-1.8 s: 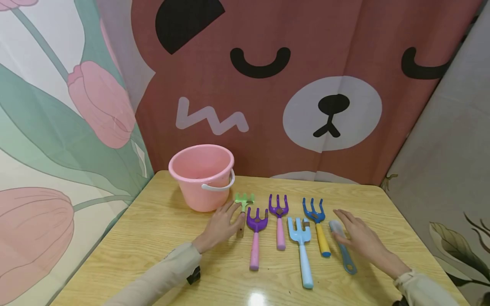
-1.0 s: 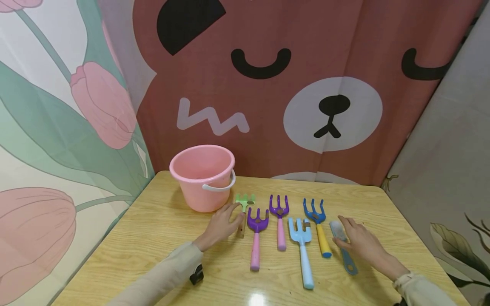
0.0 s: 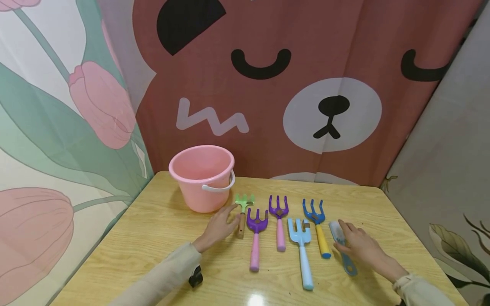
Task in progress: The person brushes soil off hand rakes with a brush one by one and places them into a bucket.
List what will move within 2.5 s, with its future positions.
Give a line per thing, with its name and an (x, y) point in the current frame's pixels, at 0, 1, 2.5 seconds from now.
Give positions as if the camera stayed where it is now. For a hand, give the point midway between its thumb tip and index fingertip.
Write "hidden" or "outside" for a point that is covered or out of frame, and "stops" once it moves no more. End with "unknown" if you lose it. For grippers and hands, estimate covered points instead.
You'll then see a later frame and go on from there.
left hand: (241, 211) (240, 214) (241, 222)

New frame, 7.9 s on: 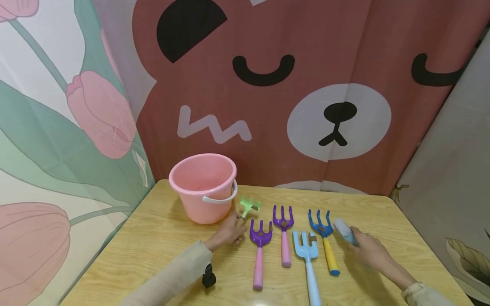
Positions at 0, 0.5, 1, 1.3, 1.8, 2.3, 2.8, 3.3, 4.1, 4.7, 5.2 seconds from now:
light blue scrub brush: (354, 241) (351, 238) (347, 235) (345, 233) (338, 230) (335, 229) (327, 229) (325, 228) (316, 224) (305, 225) (298, 226)
right hand: (351, 237) (349, 234) (343, 230) (341, 229) (336, 227) (334, 226) (328, 227) (327, 226) (315, 222) (305, 223) (299, 227)

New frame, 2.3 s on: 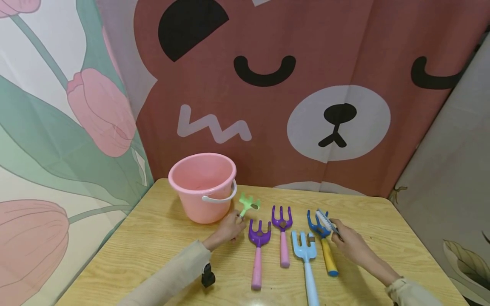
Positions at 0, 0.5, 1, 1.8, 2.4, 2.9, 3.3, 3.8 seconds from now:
light blue scrub brush: (334, 229) (326, 229) (324, 228) (315, 225) (304, 225) (297, 226) (290, 222) (283, 220)
right hand: (333, 227) (327, 227) (325, 227) (314, 222) (304, 223) (298, 227) (290, 223) (284, 223)

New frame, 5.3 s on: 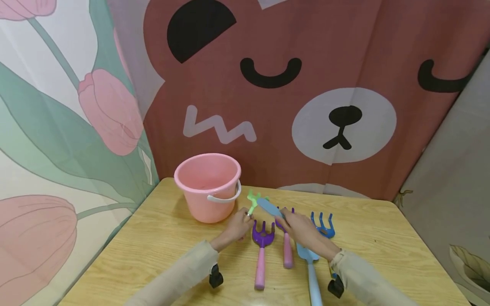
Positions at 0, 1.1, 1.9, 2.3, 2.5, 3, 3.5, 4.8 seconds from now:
light blue scrub brush: (279, 215) (276, 214) (285, 218) (276, 213) (277, 214) (279, 215) (283, 217) (288, 221)

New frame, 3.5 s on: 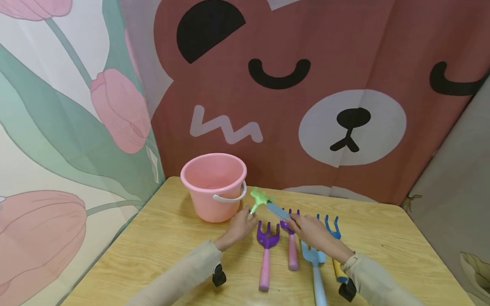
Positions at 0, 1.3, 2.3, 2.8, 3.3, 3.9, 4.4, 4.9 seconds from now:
small green rake with wooden handle: (253, 210) (255, 211) (258, 207) (257, 209) (259, 203) (260, 194) (255, 184) (244, 175)
light blue scrub brush: (289, 218) (294, 222) (296, 230) (298, 229) (301, 228) stops
left hand: (258, 218) (260, 220) (263, 218) (262, 219) (267, 212) (262, 203) (259, 193) (248, 186)
right hand: (290, 224) (293, 223) (296, 230) (297, 229) (300, 232) stops

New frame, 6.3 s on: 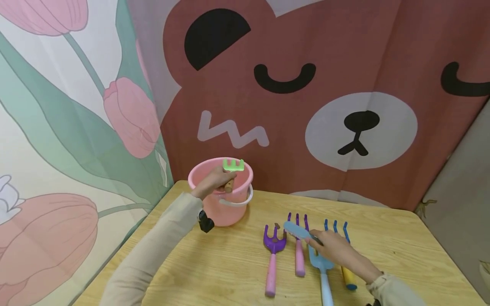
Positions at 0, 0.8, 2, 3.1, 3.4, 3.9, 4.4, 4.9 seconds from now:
left hand: (235, 180) (230, 183) (228, 190) (231, 184) (236, 180) (241, 175) (242, 171) (245, 173)

